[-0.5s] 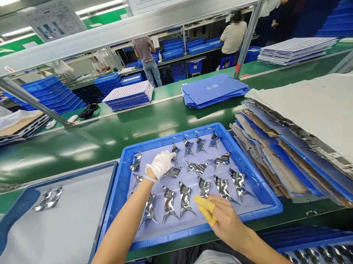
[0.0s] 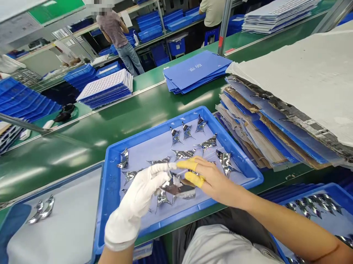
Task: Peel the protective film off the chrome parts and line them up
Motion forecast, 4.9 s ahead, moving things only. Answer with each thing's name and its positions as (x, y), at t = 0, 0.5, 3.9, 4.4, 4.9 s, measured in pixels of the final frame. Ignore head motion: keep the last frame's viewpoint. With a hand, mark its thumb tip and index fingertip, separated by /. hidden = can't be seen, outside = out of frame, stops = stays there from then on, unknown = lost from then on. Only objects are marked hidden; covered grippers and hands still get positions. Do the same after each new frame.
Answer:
curved chrome part: (181, 185) (181, 195) (175, 204) (176, 205) (177, 192)
left hand: (165, 173)/(172, 168) (167, 184)/(170, 168) (167, 179)/(176, 169) (165, 178)/(176, 170) (183, 198)/(172, 163)
right hand: (191, 173)/(181, 164) (187, 193)/(183, 191) (173, 212)/(181, 209) (179, 209)/(185, 206) (185, 198)/(190, 199)

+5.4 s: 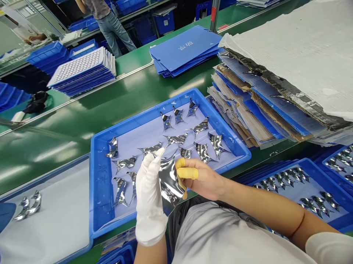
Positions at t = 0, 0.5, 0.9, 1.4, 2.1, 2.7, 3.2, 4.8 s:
curved chrome part: (170, 180) (167, 180) (168, 184) (168, 182) (164, 181) (143, 161) (122, 145) (125, 144)
curved chrome part: (167, 121) (167, 121) (167, 121) (167, 121) (167, 121) (167, 121) (167, 121) (173, 169)
right hand: (178, 173)/(181, 178) (173, 175)/(176, 178) (167, 192)/(175, 187) (176, 186)/(180, 188) (181, 187)/(177, 190) (173, 168)/(171, 167) (177, 173)/(175, 176) (177, 164)/(180, 168)

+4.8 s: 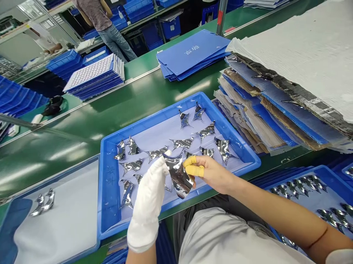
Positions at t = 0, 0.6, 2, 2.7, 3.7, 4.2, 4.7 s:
curved chrome part: (180, 175) (174, 183) (272, 40) (258, 49) stops
curved chrome part: (184, 119) (184, 119) (184, 119) (184, 119) (165, 179) (167, 183) (173, 187)
right hand: (184, 171)/(186, 174) (179, 184)/(183, 186) (289, 38)/(279, 49) unknown

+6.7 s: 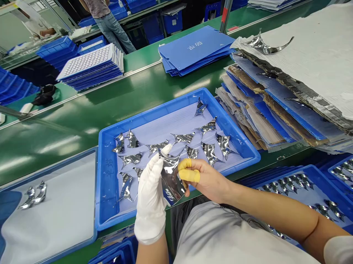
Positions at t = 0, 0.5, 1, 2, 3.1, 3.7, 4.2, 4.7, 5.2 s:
curved chrome part: (173, 178) (171, 180) (171, 184) (175, 176) (170, 159) (142, 134) (145, 132) stops
curved chrome part: (200, 108) (200, 108) (200, 108) (200, 108) (200, 108) (200, 108) (200, 104) (176, 150) (172, 168)
right hand: (178, 175)/(183, 178) (174, 185)/(180, 184) (172, 189)/(179, 187) (184, 185)/(182, 187) (184, 162)/(179, 160) (198, 146)/(194, 146) (201, 112)/(200, 112) (176, 150)/(186, 153) (183, 177)/(179, 180)

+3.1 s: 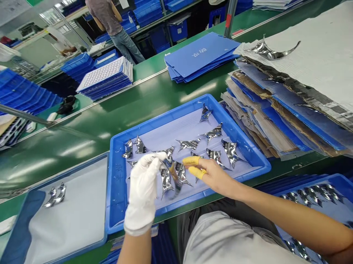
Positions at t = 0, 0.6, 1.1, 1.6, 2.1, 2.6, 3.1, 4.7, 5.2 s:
curved chrome part: (170, 172) (148, 142) (151, 140) stops
curved chrome part: (205, 113) (205, 113) (205, 110) (179, 160) (174, 178) (181, 182) (183, 188) (180, 184) (179, 189)
left hand: (158, 158)/(159, 155) (148, 130)/(144, 134) (133, 148)/(131, 149) (184, 171)/(177, 154) (170, 171)/(168, 160) (164, 176)/(164, 160) (168, 170)/(166, 159) unknown
right hand: (188, 171)/(183, 169) (202, 154)/(198, 153) (205, 119)/(204, 119) (179, 159)/(189, 162) (186, 187)/(182, 190) (187, 183)/(191, 185) (187, 182)/(191, 186) (185, 181)/(188, 185) (181, 189)/(187, 191)

